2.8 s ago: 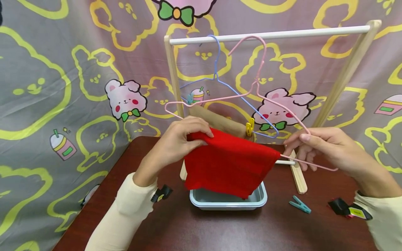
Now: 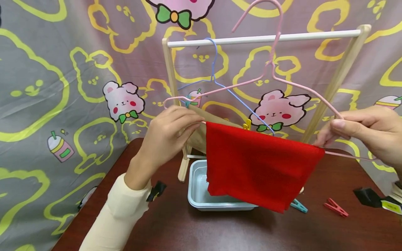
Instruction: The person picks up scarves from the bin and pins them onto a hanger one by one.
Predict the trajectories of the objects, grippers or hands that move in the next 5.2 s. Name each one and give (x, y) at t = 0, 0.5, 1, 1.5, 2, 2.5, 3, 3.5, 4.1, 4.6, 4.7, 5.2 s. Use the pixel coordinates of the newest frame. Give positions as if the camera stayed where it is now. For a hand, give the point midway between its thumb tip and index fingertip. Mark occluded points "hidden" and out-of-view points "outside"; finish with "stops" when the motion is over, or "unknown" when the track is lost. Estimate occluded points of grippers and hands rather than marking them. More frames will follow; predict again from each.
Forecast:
pink wire hanger: (269, 68) (276, 68) (264, 73) (267, 71) (252, 69) (240, 68) (238, 67) (239, 68) (239, 70) (242, 70) stops
red scarf: (259, 165) (269, 166) (267, 170) (267, 170) (254, 167) (245, 162) stops
teal clothespin: (299, 206) (299, 206) (299, 206) (299, 206) (299, 206) (299, 206) (295, 201) (294, 199) (298, 187) (293, 167) (287, 163) (242, 131)
left hand: (201, 122) (192, 105) (192, 117) (191, 114) (179, 115) (172, 116) (170, 115) (171, 116) (172, 116) (174, 114) stops
right hand: (327, 130) (335, 128) (328, 124) (330, 121) (348, 119) (303, 187) (293, 203) (289, 203) (296, 190) (292, 171) (285, 166) (242, 133)

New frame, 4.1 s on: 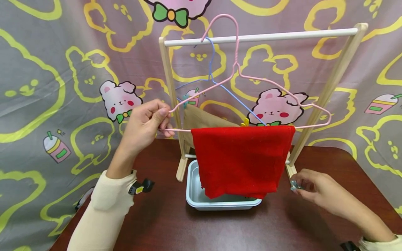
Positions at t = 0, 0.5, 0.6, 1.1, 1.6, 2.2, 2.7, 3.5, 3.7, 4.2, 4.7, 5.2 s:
pink wire hanger: (236, 68) (239, 69) (239, 69) (241, 67) (241, 68) (242, 68) (244, 71) (238, 70) stops
teal clothespin: (295, 185) (288, 167) (282, 162) (237, 130) (213, 121) (202, 125) (201, 127) (198, 126) stops
right hand: (293, 188) (289, 170) (283, 165) (239, 132) (214, 120) (204, 119) (202, 122) (272, 138) (291, 146) (314, 173) (321, 192) (325, 199)

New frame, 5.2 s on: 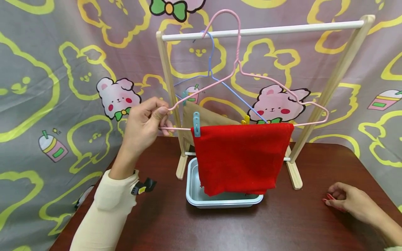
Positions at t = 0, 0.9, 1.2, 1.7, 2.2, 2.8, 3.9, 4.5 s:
pink wire hanger: (237, 66) (239, 66) (239, 66) (240, 66) (242, 67) (242, 69) (244, 73) (240, 68)
red clothespin: (330, 199) (323, 169) (319, 153) (309, 127) (307, 121) (301, 127) (296, 131) (293, 128)
right hand: (327, 197) (320, 172) (319, 155) (311, 128) (309, 117) (304, 118) (297, 128) (296, 125)

